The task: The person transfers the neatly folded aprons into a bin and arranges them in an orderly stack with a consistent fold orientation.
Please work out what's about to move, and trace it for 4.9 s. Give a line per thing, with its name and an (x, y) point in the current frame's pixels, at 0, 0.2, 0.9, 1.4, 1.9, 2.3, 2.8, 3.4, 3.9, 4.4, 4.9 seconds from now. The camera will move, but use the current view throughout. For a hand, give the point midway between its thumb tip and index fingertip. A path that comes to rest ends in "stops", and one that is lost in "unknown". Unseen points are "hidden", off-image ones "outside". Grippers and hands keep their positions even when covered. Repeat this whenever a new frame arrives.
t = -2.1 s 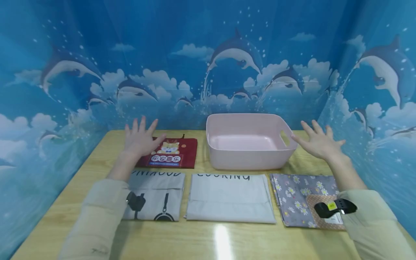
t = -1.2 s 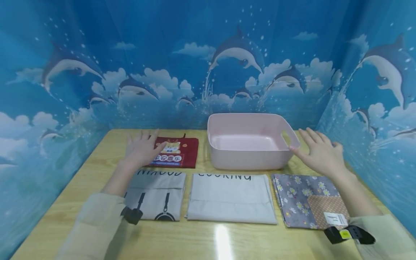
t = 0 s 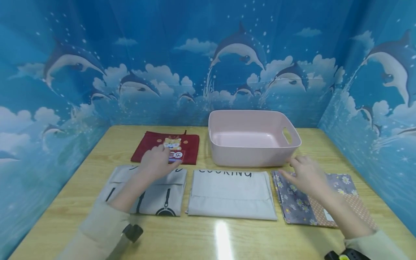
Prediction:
left hand: (173, 159) (176, 160) (188, 176) (197, 182) (198, 184) (200, 186) (200, 182) (203, 179) (194, 173) (195, 178) (193, 180)
right hand: (282, 167) (280, 170) (270, 183) (268, 190) (266, 192) (266, 193) (266, 190) (267, 189) stops

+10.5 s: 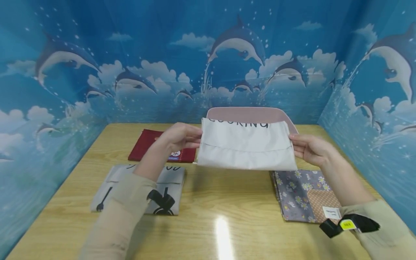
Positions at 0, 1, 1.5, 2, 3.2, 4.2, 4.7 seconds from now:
folded white COOKING apron: (246, 144) (252, 128) (254, 125) (253, 125) (246, 139) stops
left hand: (204, 132) (213, 118) (214, 114) (215, 115) (212, 121) (228, 138) (240, 149)
right hand: (290, 137) (291, 119) (290, 114) (289, 114) (285, 120) (291, 135) (302, 141)

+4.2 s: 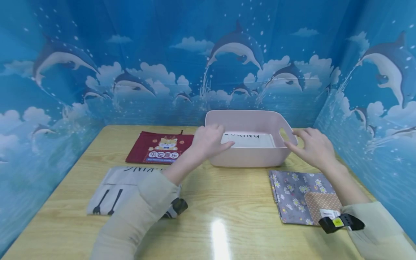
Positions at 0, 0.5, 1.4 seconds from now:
left hand: (227, 141) (239, 151) (259, 182)
right hand: (289, 138) (299, 144) (321, 162)

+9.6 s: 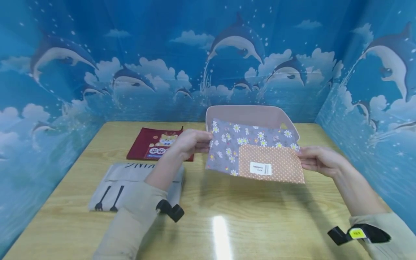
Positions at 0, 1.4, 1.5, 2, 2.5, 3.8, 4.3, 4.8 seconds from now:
folded purple floral apron with orange pocket: (254, 151) (255, 129) (255, 129) (255, 125) (254, 124) (246, 134) stops
left hand: (213, 137) (217, 120) (217, 119) (217, 116) (218, 115) (213, 115) (203, 125) (187, 139)
right hand: (297, 153) (293, 126) (293, 125) (291, 119) (290, 117) (283, 116) (282, 123) (265, 134)

